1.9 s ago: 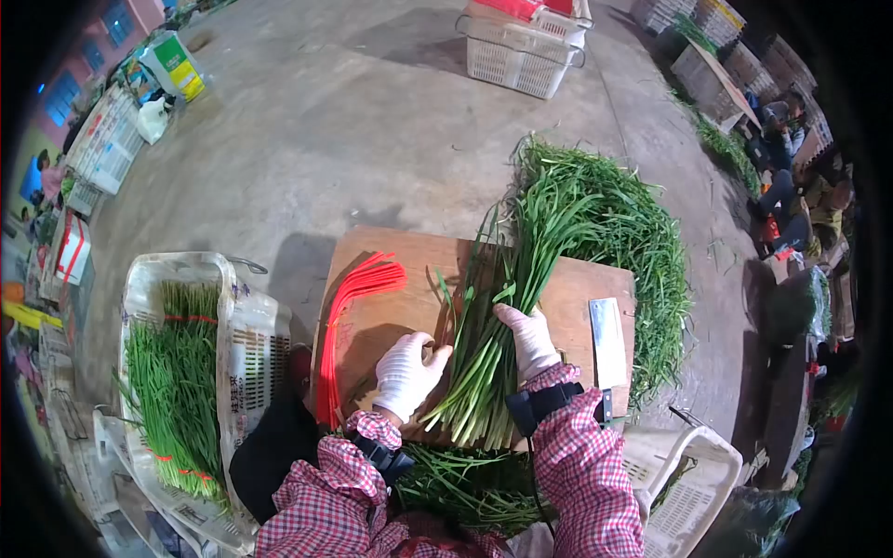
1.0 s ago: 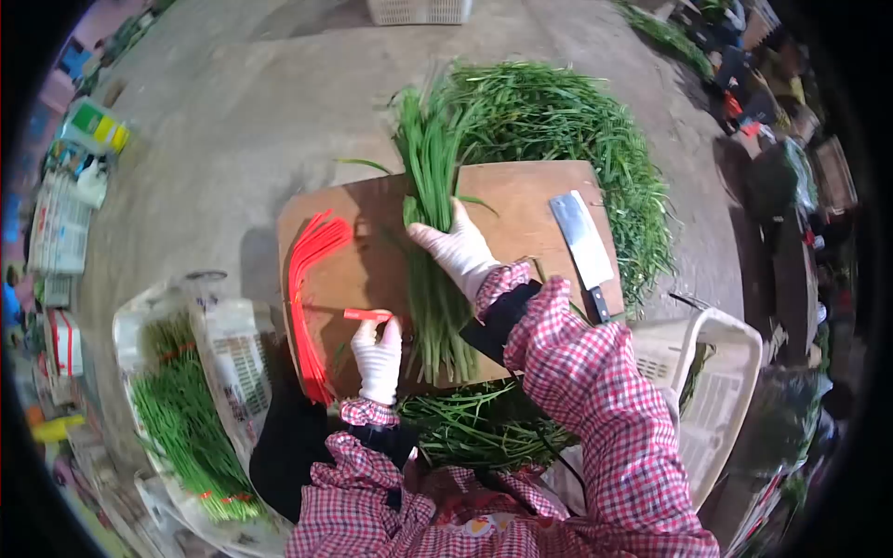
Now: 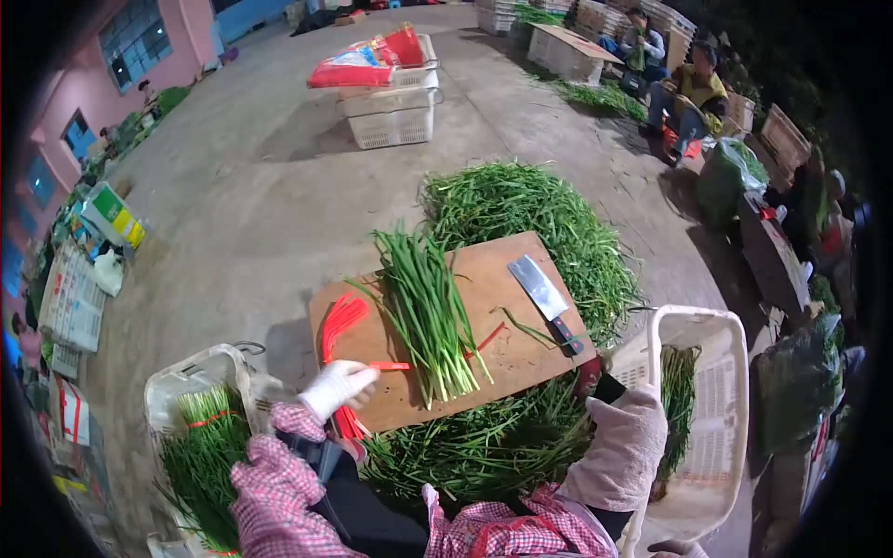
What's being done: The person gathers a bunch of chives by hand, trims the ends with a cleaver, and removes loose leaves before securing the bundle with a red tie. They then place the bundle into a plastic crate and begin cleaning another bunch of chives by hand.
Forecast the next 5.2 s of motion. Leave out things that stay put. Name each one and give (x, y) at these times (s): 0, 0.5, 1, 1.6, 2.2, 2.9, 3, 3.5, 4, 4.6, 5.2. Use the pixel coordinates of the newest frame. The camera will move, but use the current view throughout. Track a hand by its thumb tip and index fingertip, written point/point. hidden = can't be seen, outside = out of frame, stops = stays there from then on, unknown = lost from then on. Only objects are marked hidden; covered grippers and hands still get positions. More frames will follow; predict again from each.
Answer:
bunch of green chives: hidden hidden hidden (645, 385) (642, 385) (676, 407) (682, 407) (698, 409) (706, 441) (708, 411) (715, 413)
left hand: (377, 371)/(376, 381) (476, 346)/(476, 357) (688, 391)/(689, 397) (679, 384)/(676, 391) (670, 374)/(677, 378) (692, 409)/(670, 380) (694, 420)/(677, 382) (703, 401)/(699, 390) (714, 434)/(715, 412) (724, 361)/(726, 373) (748, 408)/(753, 337)
right hand: outside/(651, 553) (649, 511)/(645, 503) (670, 404)/(686, 399) (649, 382)/(672, 373) (645, 382)/(665, 371) (681, 418)/(693, 407) (685, 420)/(698, 407) (698, 430)/(711, 404) (717, 424)/(732, 388) (668, 406)/(668, 406) (766, 443)/(801, 351)

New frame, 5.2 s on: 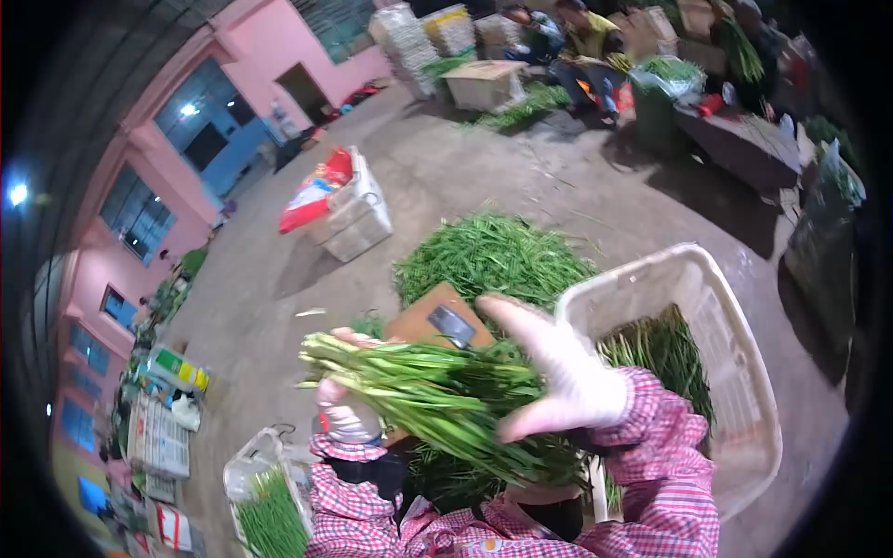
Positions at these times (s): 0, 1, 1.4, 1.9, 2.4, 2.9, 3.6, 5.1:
bunch of green chives: (433, 395) (327, 514) (332, 518) (263, 423) (332, 430) (330, 398) (299, 388) (309, 511)
left hand: (333, 381)/(343, 329) (290, 503)/(284, 451) (290, 501)/(283, 447) (188, 443)/(177, 419) (291, 484)/(250, 452) (281, 489)/(279, 454) (304, 429)/(302, 412) (243, 494)/(254, 490)
right hand: (502, 429)/(500, 302) (317, 508)/(313, 506) (335, 512)/(328, 500) (355, 545)/(347, 501) (398, 406)/(360, 385) (337, 338)/(319, 342) (291, 423)/(291, 413) (384, 490)/(388, 493)

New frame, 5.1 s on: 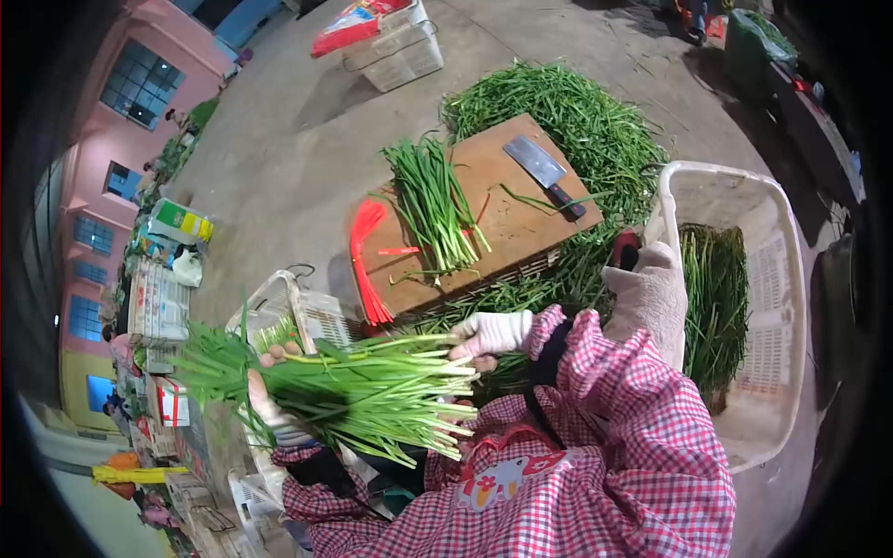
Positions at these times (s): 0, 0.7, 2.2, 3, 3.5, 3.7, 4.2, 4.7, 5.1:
bunch of green chives: (342, 388) (313, 397) (314, 384) (352, 333) (396, 315) (336, 321) (327, 346) (322, 345) (290, 353)
left hand: (254, 372)/(271, 364) (236, 406)/(247, 383) (232, 378)/(244, 365) (277, 328)/(299, 299) (274, 316)/(299, 282) (252, 318)/(268, 294) (241, 345)/(260, 327) (237, 366)/(251, 344) (220, 384)/(233, 362)
right hand: (453, 357)/(451, 361) (441, 352)/(447, 347) (437, 352)/(439, 343) (416, 338)/(414, 352) (443, 332)/(438, 346) (429, 360)/(424, 356) (464, 396)/(465, 396) (523, 390)/(525, 391) (580, 354)/(567, 337)

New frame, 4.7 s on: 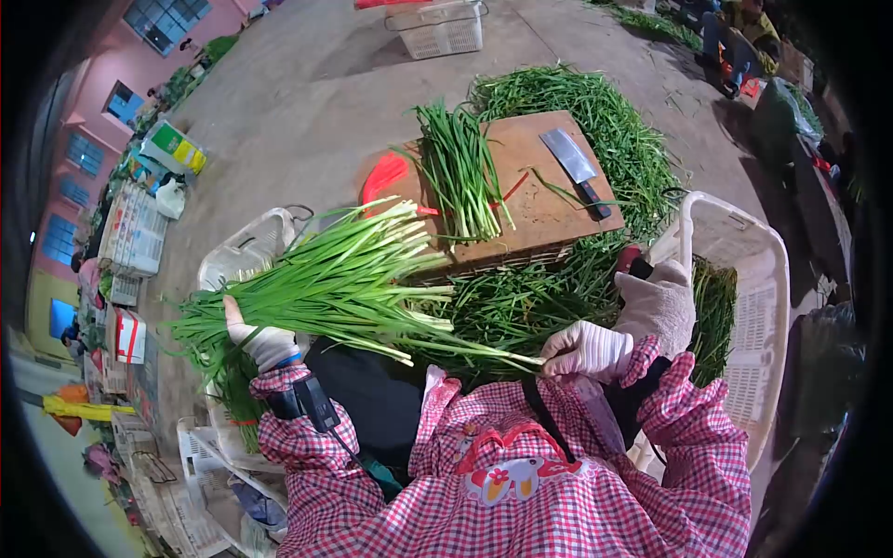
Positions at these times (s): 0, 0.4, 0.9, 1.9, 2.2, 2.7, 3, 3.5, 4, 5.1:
bunch of green chives: (324, 290) (281, 295) (272, 307) (304, 329) (323, 328) (421, 296) (402, 298) (379, 289) (299, 307) (190, 204)
left hand: (221, 298)/(241, 275) (194, 318)/(213, 294) (167, 341)/(181, 315) (285, 327)/(298, 306) (311, 316)/(321, 295) (390, 325)/(429, 299) (386, 321)/(429, 307) (379, 309)/(410, 300) (284, 301)/(299, 283) (143, 183)/(167, 166)
right hand: (546, 371)/(545, 373) (590, 347)/(579, 328) (542, 322)/(541, 315) (565, 342)/(562, 334) (575, 318)/(567, 313) (495, 308)/(483, 293) (490, 296)/(475, 272) (582, 307)/(575, 281) (552, 57)/(528, 55) (670, 470)/(669, 459)

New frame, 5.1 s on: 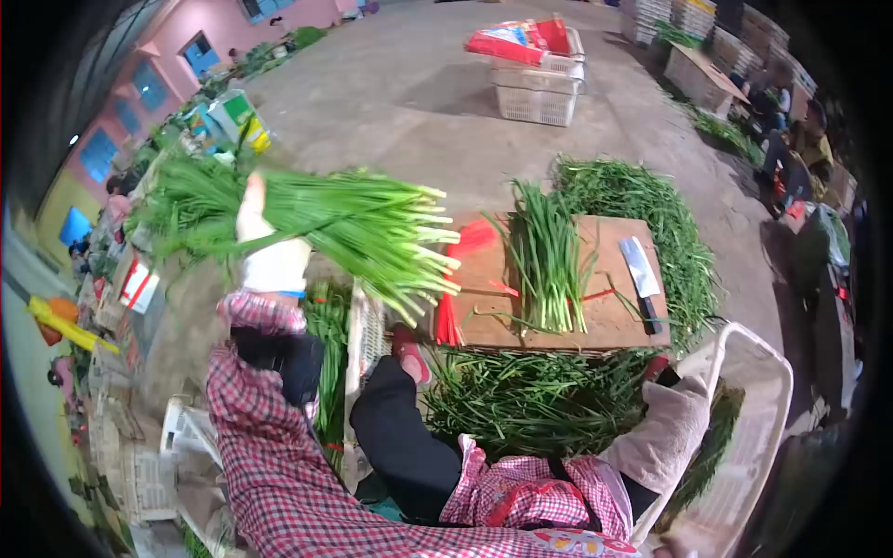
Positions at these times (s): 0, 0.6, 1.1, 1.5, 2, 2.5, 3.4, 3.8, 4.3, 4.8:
bunch of green chives: (307, 223) (484, 263) (451, 333) (439, 343) (406, 340) (399, 344) (409, 356) (399, 342) (408, 344) (437, 359)
left hand: (254, 175)/(289, 170) (362, 267)/(393, 247) (345, 339)/(375, 310) (337, 323)/(370, 299) (307, 343)/(337, 309) (294, 358)/(320, 321) (313, 350)/(337, 323) (297, 353)/(319, 324) (306, 363)/(328, 333) (330, 335)/(362, 313)
right hand: (658, 551)/(659, 543) (649, 377)/(638, 363) (574, 403)/(549, 409) (568, 456)/(565, 461) (537, 419)/(543, 390) (555, 471)/(550, 467) (527, 440)/(520, 443) (598, 456)/(597, 444) (497, 375)/(486, 381) (544, 452)/(532, 459)

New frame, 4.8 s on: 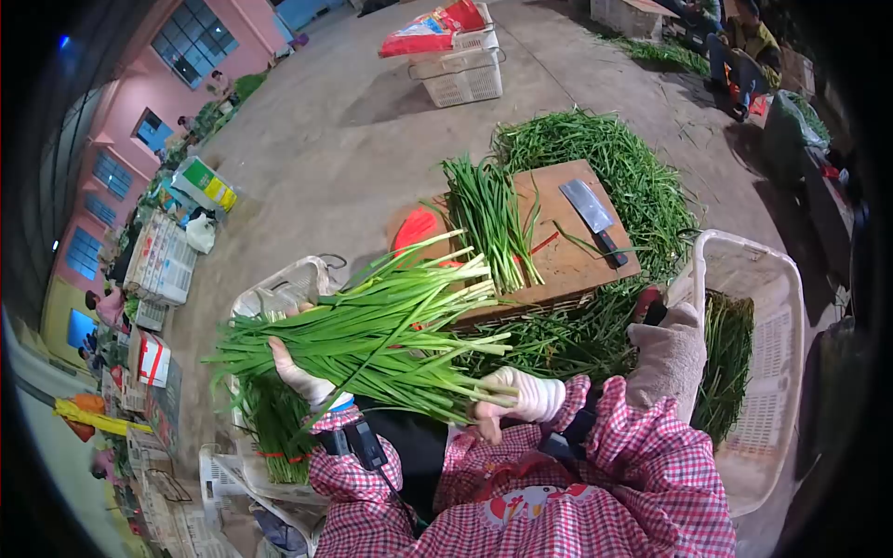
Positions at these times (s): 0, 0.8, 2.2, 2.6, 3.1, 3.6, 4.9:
bunch of green chives: (366, 339) (331, 335) (339, 340) (355, 349) (344, 347) (347, 353) (369, 356)
left hand: (270, 337)/(289, 313) (246, 357)/(259, 325) (244, 355)/(267, 326) (253, 356)/(277, 324) (256, 336)/(271, 331) (245, 367)/(264, 340) (275, 362)/(289, 343)
right hand: (481, 409)/(477, 419) (442, 348)/(426, 346) (531, 412)/(540, 423) (458, 380)/(446, 351) (587, 408)/(588, 396) (492, 387)/(487, 394) (524, 359)/(536, 354)

